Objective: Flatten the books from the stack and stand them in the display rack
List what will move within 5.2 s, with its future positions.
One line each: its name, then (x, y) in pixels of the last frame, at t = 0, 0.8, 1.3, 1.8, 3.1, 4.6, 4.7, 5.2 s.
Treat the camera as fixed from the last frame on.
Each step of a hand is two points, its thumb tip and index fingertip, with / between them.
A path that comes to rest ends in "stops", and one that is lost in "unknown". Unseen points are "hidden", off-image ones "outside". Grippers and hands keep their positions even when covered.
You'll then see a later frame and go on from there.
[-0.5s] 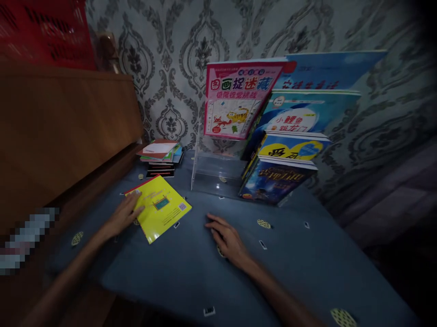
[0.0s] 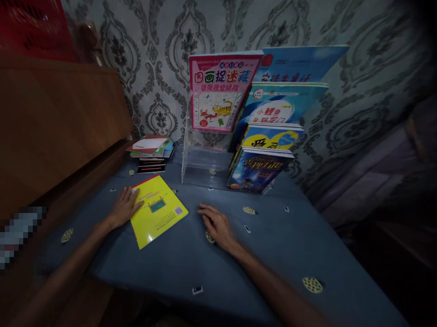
yellow workbook with red stripe: (156, 209) (207, 236) stops
left hand: (141, 202)/(137, 191) (195, 219)/(197, 203) (195, 213)/(196, 199) (194, 213)/(196, 201) (219, 209)/(224, 201) (221, 215)/(235, 215) (222, 218)/(236, 218) (223, 229)/(240, 230)
right hand: (203, 216)/(194, 212) (215, 211)/(206, 206) (196, 218)/(191, 203) (218, 211)/(215, 199) (232, 196)/(222, 192) (231, 196)/(223, 199) stops

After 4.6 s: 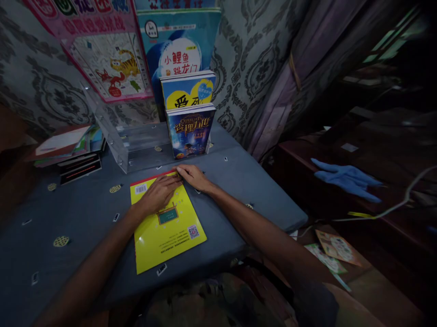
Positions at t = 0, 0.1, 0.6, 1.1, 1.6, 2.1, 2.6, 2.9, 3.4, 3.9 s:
left hand: (173, 189)/(186, 184) (174, 191)/(187, 186) (176, 201)/(191, 195) (183, 215)/(196, 211) (187, 242)/(206, 238) (192, 236)/(203, 222) (169, 192)/(167, 179) (145, 198)/(147, 185) (128, 189)/(135, 180) (129, 190)/(137, 184)
right hand: (175, 168)/(171, 173) (175, 168)/(172, 175) (175, 169)/(170, 173) (174, 169)/(169, 172) (176, 169)/(170, 171) (176, 169)/(169, 172) (175, 169)/(169, 172) (176, 171)/(170, 172) (147, 198)/(140, 191) (138, 241)/(126, 235)

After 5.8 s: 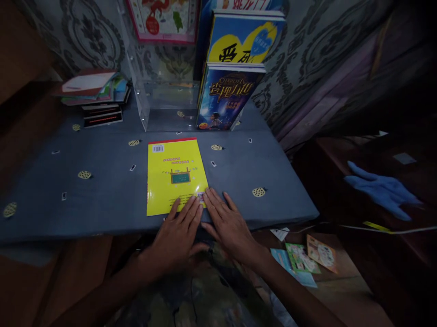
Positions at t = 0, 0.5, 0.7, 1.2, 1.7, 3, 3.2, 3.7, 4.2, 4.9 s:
yellow workbook with red stripe: (178, 175) (177, 175) (178, 174) (177, 177) (177, 178) (177, 202) (177, 215) (177, 217) (182, 139) (183, 173)
left hand: (211, 249)/(204, 209) (173, 244)/(168, 210) (177, 240)/(172, 204) (189, 164)/(182, 151) (174, 145)/(179, 140) (175, 165)/(180, 158) (177, 175)/(183, 165) (179, 173)/(184, 170) (113, 127)/(143, 131) (175, 203)/(182, 192)
right hand: (204, 219)/(202, 194) (202, 219)/(204, 194) (202, 218)/(203, 194) (205, 216)/(203, 194) (190, 207)/(186, 188) (194, 205)/(186, 187) (211, 256)/(199, 217) (205, 220)/(192, 211) (224, 135)/(214, 149) (200, 152)/(204, 160)

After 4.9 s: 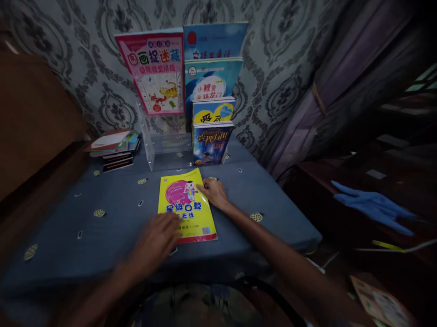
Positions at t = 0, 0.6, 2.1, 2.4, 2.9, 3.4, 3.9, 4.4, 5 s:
left hand: (179, 232)/(184, 222) (189, 191)/(189, 184) (206, 230)/(204, 207) (210, 248)/(214, 227) (207, 232)/(209, 223) (209, 232)/(212, 223) (209, 230)/(212, 227) (207, 227)/(210, 230) (210, 230)/(213, 224)
right hand: (198, 185)/(202, 192) (199, 185)/(201, 191) (189, 183)/(181, 178) (189, 183)/(182, 178) (186, 178)/(179, 176) (215, 210)/(208, 208) (215, 219)/(210, 219) stops

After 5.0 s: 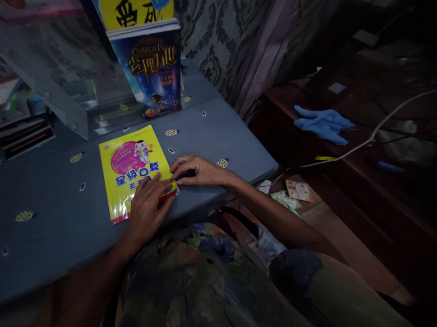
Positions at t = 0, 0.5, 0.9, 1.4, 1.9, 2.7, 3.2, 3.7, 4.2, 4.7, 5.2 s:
yellow workbook with red stripe: (137, 172) (136, 172) (137, 172) (136, 171) (137, 174) (139, 179) (140, 210) (22, 286) (143, 171) (137, 174) (137, 173)
left hand: (172, 194)/(175, 186) (168, 192)/(172, 194) (169, 192)/(174, 194) (170, 202)/(180, 193) (166, 201)/(177, 191) (156, 146)/(159, 136) (162, 170)/(164, 155) unknown
right hand: (176, 183)/(172, 182) (177, 184)/(172, 185) (176, 184)/(172, 186) (175, 184)/(173, 185) (189, 201)/(175, 194) (184, 215)/(173, 202) (190, 240)/(177, 239) (131, 183)/(102, 194) (148, 128)/(145, 130) (149, 129)/(147, 131) (145, 136)/(134, 130)

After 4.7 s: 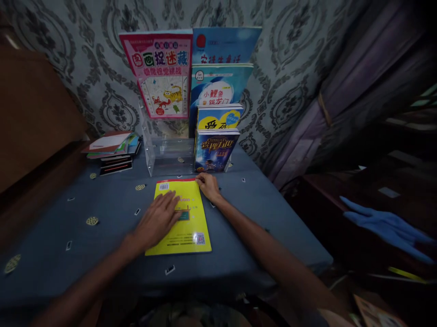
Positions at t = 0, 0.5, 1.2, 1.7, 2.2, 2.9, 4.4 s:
left hand: (182, 215)/(183, 203) (181, 204)/(179, 190) (182, 204)/(178, 190) (188, 210)/(192, 200) (199, 244)/(210, 236) (198, 232)/(203, 231) (193, 193)/(193, 181)
right hand: (197, 180)/(194, 180) (195, 185)/(188, 178) (190, 191)/(189, 181) (191, 189)/(187, 181) (191, 189)/(186, 181) (197, 213)/(191, 200) (216, 261)/(203, 245)

